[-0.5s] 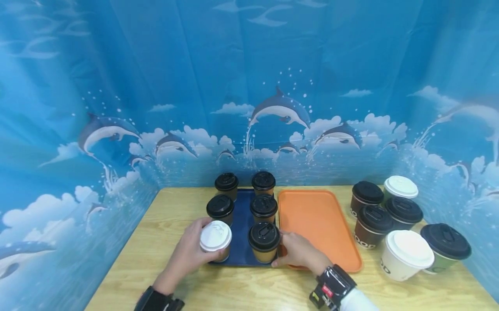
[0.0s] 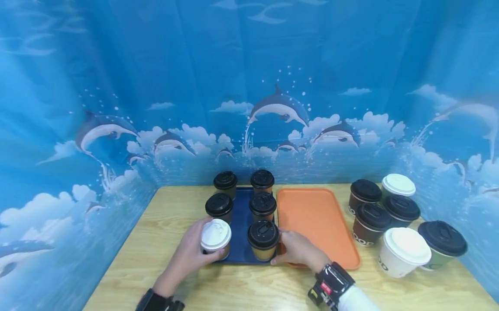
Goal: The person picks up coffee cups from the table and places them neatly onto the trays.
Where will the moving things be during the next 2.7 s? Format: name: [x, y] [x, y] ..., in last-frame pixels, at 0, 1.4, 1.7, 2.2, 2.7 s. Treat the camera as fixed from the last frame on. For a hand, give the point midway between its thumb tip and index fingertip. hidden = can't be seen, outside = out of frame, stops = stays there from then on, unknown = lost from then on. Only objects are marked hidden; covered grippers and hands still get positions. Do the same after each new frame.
left hand: [216, 234] [293, 269] [292, 264] stops
right hand: [268, 250] [389, 230] [400, 240] [400, 244] [397, 246]

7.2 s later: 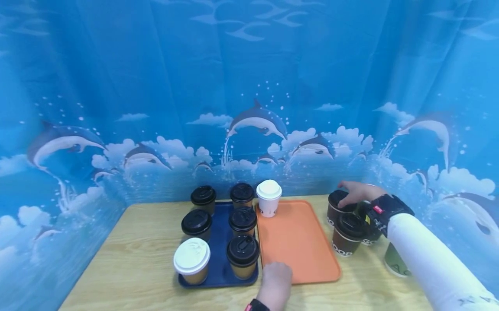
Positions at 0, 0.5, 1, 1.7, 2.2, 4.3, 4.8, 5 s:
dark brown cup with black lid: [338, 207] [337, 206] [336, 206] [331, 202] [304, 193] stops
dark brown cup with black lid: [369, 232] [369, 232] [369, 232] [369, 232] [369, 232] [369, 232] [377, 219] [377, 220]
right hand: [336, 196] [335, 195] [334, 193] [328, 189] [305, 185] [370, 169] [368, 209] [368, 212]

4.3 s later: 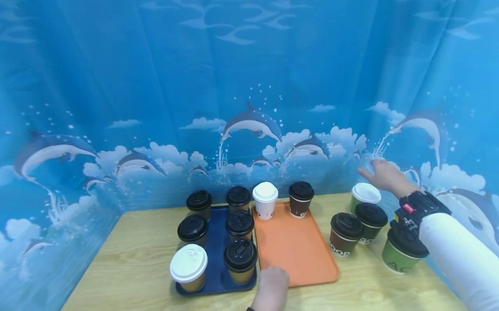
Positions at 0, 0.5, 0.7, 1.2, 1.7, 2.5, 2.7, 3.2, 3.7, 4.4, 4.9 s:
dark brown cup with black lid: [370, 221] [369, 222] [370, 222] [369, 223] [368, 217] [317, 189] [292, 199] [266, 219] [266, 225] stops
right hand: [364, 168] [363, 209] [363, 211] [365, 216] [366, 208] [316, 178] [290, 188] [262, 209] [259, 216] [261, 216] [299, 192]

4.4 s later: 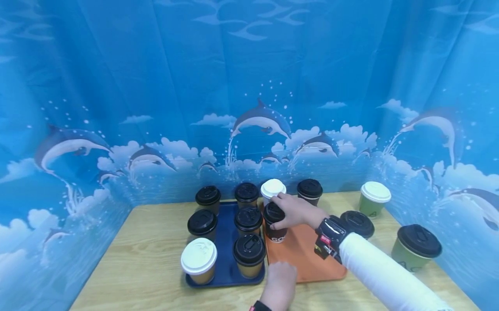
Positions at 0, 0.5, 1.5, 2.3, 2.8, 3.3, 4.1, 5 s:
dark brown cup with black lid: [357, 225] [357, 225] [353, 233] [350, 227] [325, 215] [317, 221] stops
right hand: [270, 212] [308, 189] [349, 223] [347, 217] [324, 205] [314, 212] [316, 212] [326, 210]

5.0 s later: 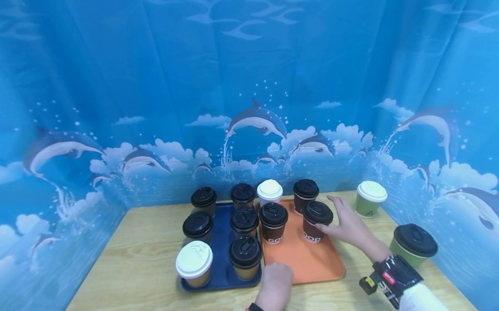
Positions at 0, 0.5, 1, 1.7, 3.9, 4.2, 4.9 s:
green cup with black lid: [412, 246] [412, 246] [411, 250] [408, 250] [281, 249] stops
left hand: [284, 281] [283, 281] [284, 283] [274, 290] [279, 296] stops
right hand: [322, 211] [377, 211] [408, 228] [406, 232] [276, 240] [276, 241] [276, 244]

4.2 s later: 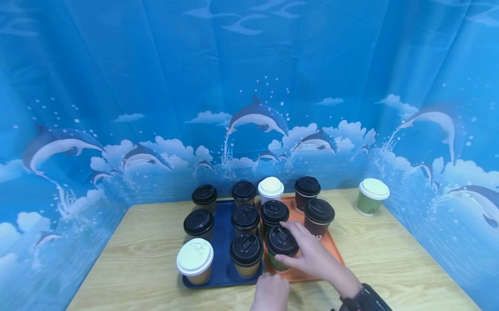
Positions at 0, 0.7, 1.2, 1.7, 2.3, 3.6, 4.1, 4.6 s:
green cup with white lid: [371, 196] [371, 196] [371, 196] [371, 196] [370, 196] [366, 201] [368, 206] [341, 240]
right hand: [277, 239] [277, 242] [278, 242] [313, 211] [374, 182] [370, 193] [371, 202] [343, 234]

